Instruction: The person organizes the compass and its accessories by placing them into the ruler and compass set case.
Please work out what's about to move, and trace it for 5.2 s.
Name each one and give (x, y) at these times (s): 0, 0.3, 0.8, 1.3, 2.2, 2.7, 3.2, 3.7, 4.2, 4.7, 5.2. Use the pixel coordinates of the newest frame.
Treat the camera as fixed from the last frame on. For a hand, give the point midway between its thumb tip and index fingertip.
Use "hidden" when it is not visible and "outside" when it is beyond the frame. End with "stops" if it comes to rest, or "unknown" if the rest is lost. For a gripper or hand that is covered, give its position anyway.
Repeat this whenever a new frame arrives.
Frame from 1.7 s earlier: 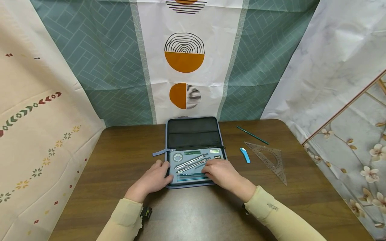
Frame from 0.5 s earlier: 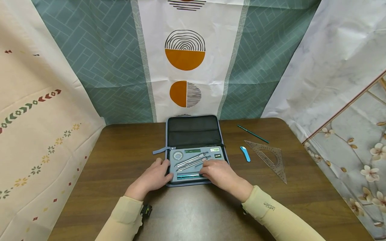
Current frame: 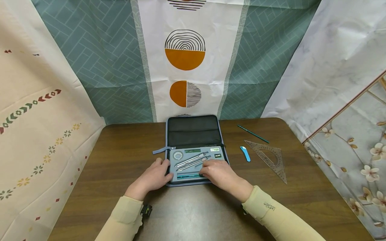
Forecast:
right hand: (200, 176) (200, 175) (204, 172) (212, 164) (238, 148) (247, 141) (253, 138) (256, 138) (259, 140) stops

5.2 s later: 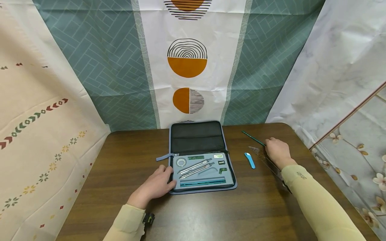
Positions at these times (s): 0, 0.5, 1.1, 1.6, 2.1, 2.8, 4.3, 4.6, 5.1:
green pencil: (257, 141) (256, 141) (252, 141) (244, 144) (226, 154) (205, 172) (202, 178) stops
right hand: (267, 147) (267, 149) (261, 149) (254, 152) (238, 158) (220, 173) (213, 179) stops

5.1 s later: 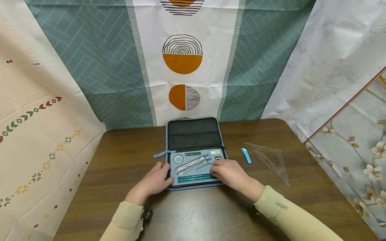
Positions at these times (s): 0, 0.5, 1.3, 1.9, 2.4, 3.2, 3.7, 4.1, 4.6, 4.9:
small blue utility knife: (247, 155) (247, 155) (247, 155) (247, 155) (244, 152) (242, 151) (242, 152) (242, 151) (237, 154) (233, 154)
right hand: (210, 176) (211, 175) (232, 157) (240, 151) (241, 151) (241, 152) (240, 152) (239, 151) (237, 152) (234, 154)

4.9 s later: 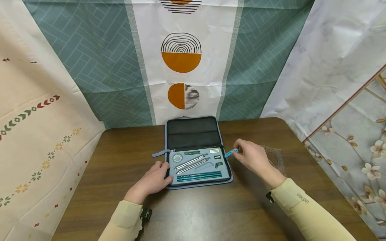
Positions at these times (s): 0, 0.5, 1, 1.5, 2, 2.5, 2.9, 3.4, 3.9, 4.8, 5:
small blue utility knife: (232, 153) (215, 163) (206, 165) (203, 166) (203, 167) (203, 167) (202, 167) (202, 167) (209, 171) stops
right hand: (233, 153) (217, 161) (208, 164) (205, 165) (204, 167) (204, 166) (205, 167) (205, 168) (209, 165) (216, 173) (216, 174)

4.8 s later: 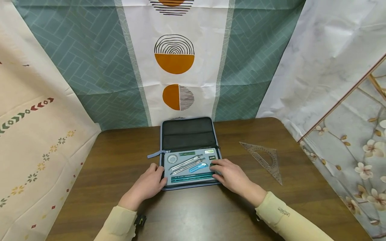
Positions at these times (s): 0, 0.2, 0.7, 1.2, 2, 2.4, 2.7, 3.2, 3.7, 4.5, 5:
left hand: (163, 175) (163, 176) (165, 180) (156, 154) (157, 143) (159, 145) (160, 147) (160, 149) stops
right hand: (210, 174) (210, 174) (212, 179) (211, 182) (212, 182) (211, 182) (212, 182) (212, 181) (212, 181) (256, 153) (269, 154)

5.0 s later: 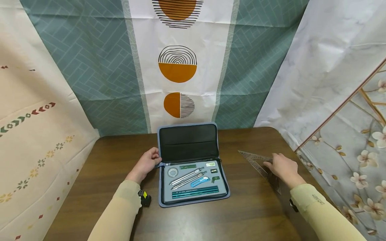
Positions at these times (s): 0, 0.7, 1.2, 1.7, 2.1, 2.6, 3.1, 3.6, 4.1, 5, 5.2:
clear plastic triangle ruler: (264, 167) (264, 167) (265, 167) (266, 170) (266, 171) (264, 169) (249, 153) (227, 140) (206, 134) (194, 131) (194, 131)
right hand: (268, 161) (269, 168) (271, 168) (272, 168) (273, 168) (269, 166) (255, 149) (234, 137) (215, 130) (202, 127) (201, 127)

